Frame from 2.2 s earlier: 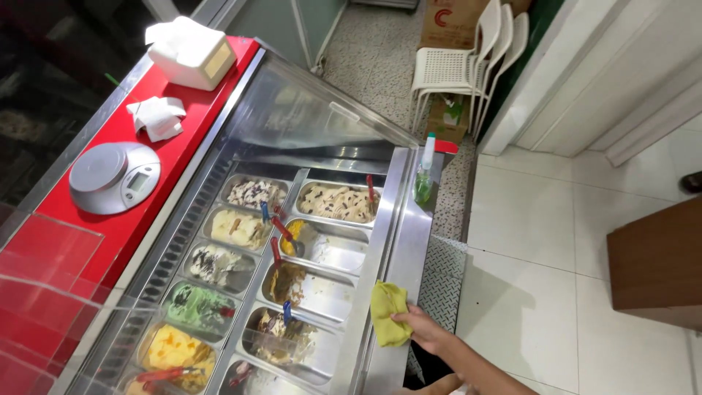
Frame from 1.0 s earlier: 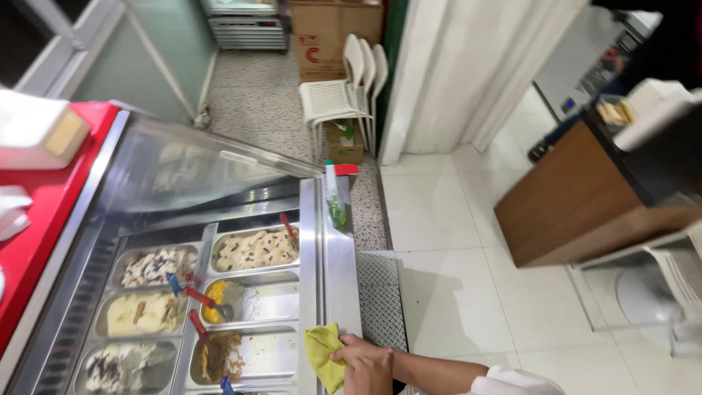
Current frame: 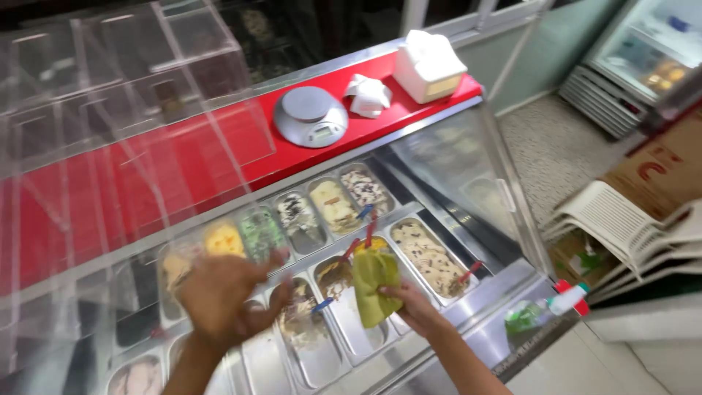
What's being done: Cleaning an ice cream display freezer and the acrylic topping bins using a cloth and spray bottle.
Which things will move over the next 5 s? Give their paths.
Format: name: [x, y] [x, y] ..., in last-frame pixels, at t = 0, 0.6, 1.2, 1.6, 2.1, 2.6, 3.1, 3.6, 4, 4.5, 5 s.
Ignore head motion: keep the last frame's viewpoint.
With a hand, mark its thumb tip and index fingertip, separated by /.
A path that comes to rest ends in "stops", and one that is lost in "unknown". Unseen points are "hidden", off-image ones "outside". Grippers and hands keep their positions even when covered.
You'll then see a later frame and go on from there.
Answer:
yellow-green cleaning cloth: [375, 283] [247, 96] [200, 36] [204, 10] [177, 8] [180, 12] [164, 5] [174, 11] [164, 8] [159, 27] [165, 17]
left hand: [288, 269]/[280, 253] [132, 44]/[100, 25] outside outside outside outside outside outside outside outside outside
right hand: [382, 288]/[374, 280] [252, 100]/[248, 93] [204, 39]/[218, 33] [199, 9]/[207, 10] [163, 17]/outside [181, 31]/[179, 12] [161, 20]/[159, 11] [175, 17]/[172, 3] [164, 35]/[167, 22] [188, 55]/[181, 41] [181, 41]/[165, 18]

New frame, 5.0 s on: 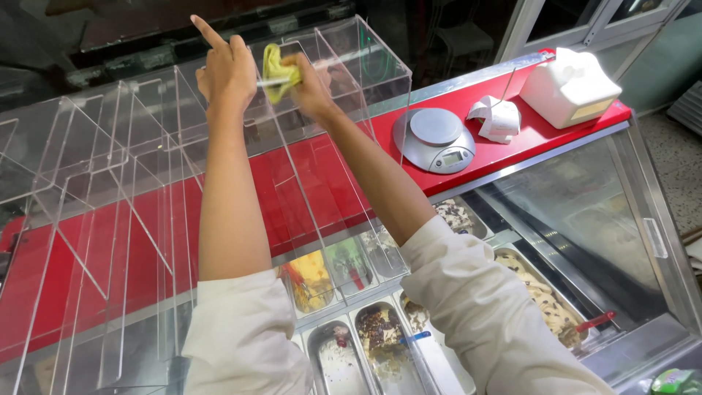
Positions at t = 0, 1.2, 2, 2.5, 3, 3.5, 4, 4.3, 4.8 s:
yellow-green cleaning cloth: [279, 74] [303, 122] [383, 274] outside outside [396, 195] [295, 71] [304, 93] [304, 122]
left hand: [234, 43]/[190, 21] [242, 40]/[201, 21] [255, 20]/[237, 30] unknown
right hand: [292, 95]/[278, 74] [312, 120]/[302, 112] [408, 259]/[363, 260] outside outside [409, 208]/[398, 187] [286, 74]/[288, 47] [294, 90]/[292, 72] [308, 118]/[299, 102]

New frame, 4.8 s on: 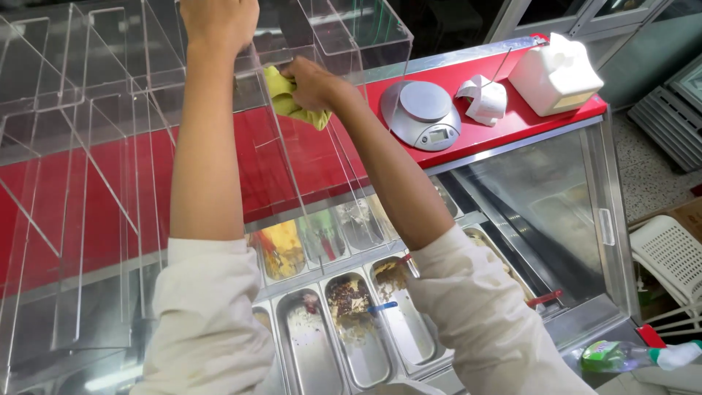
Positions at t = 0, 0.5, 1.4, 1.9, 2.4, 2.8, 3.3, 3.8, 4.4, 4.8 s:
yellow-green cleaning cloth: [292, 99] [398, 293] [428, 240] [428, 224] [422, 190] [398, 158] [397, 159] [344, 151] [292, 72] [302, 73]
right hand: [296, 95]/[288, 78] [425, 291]/[400, 277] [417, 228]/[412, 203] [422, 193]/[404, 188] [407, 175]/[394, 166] [392, 172]/[390, 162] [400, 167]/[389, 158] [337, 138]/[343, 119] [266, 58]/[262, 44] [259, 54]/[252, 33]

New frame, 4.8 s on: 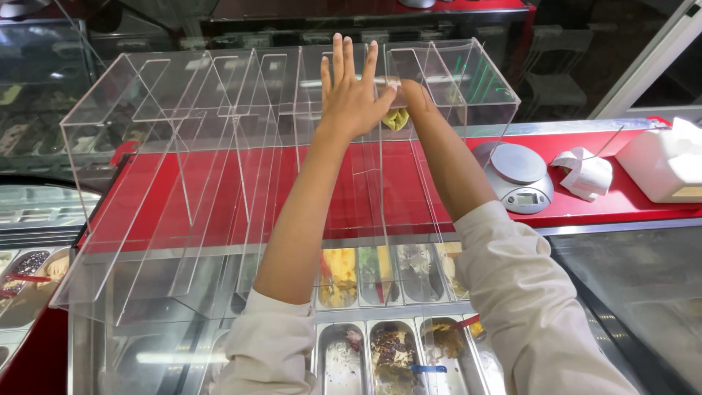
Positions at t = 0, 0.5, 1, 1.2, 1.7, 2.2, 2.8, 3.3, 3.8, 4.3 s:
yellow-green cleaning cloth: [395, 116] [395, 121] [386, 118] [388, 131] [395, 220] [372, 102] [390, 195] [371, 80] [387, 185] [353, 211]
left hand: [395, 86]/[373, 42] [387, 92]/[367, 46] [387, 89]/[367, 43] [385, 88]/[366, 42] [387, 69]/[361, 35] [379, 77]/[351, 39] [386, 71]/[364, 43] [385, 68]/[358, 29] [379, 70]/[355, 33] [378, 67]/[353, 31]
right hand: [361, 95]/[360, 77] [372, 104]/[372, 83] [363, 98]/[360, 90] [370, 112]/[371, 112] [410, 227]/[385, 211] [371, 91]/[370, 80] [392, 204]/[394, 194] [368, 96]/[371, 92] [395, 190]/[394, 181] [372, 219]/[350, 209]

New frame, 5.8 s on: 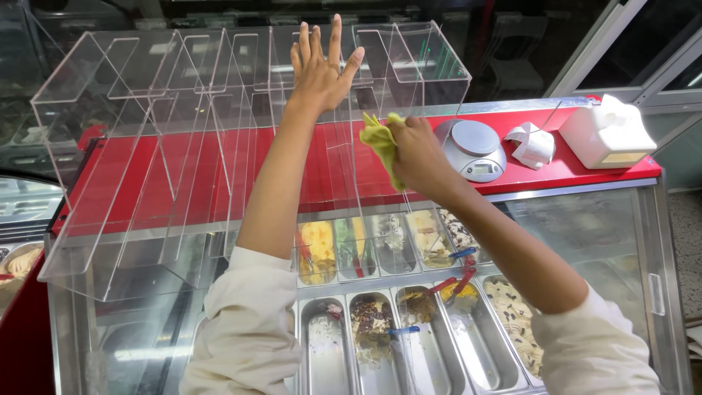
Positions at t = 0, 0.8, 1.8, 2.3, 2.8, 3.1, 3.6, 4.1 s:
yellow-green cleaning cloth: [382, 144] [368, 195] [392, 112] [400, 83] [400, 69] [427, 151] [388, 86] [435, 149]
left hand: [362, 51]/[336, 13] [359, 56]/[334, 20] [354, 57]/[327, 16] [354, 49]/[325, 10] [351, 47]/[321, 10] [356, 48]/[326, 10] [358, 53]/[328, 14] [356, 49]/[329, 15]
right hand: [396, 150]/[387, 129] [381, 210]/[365, 195] [378, 94]/[375, 83] [365, 90]/[369, 75] [360, 74]/[362, 56] [404, 164]/[407, 160] [367, 89]/[373, 71] [413, 180]/[410, 172]

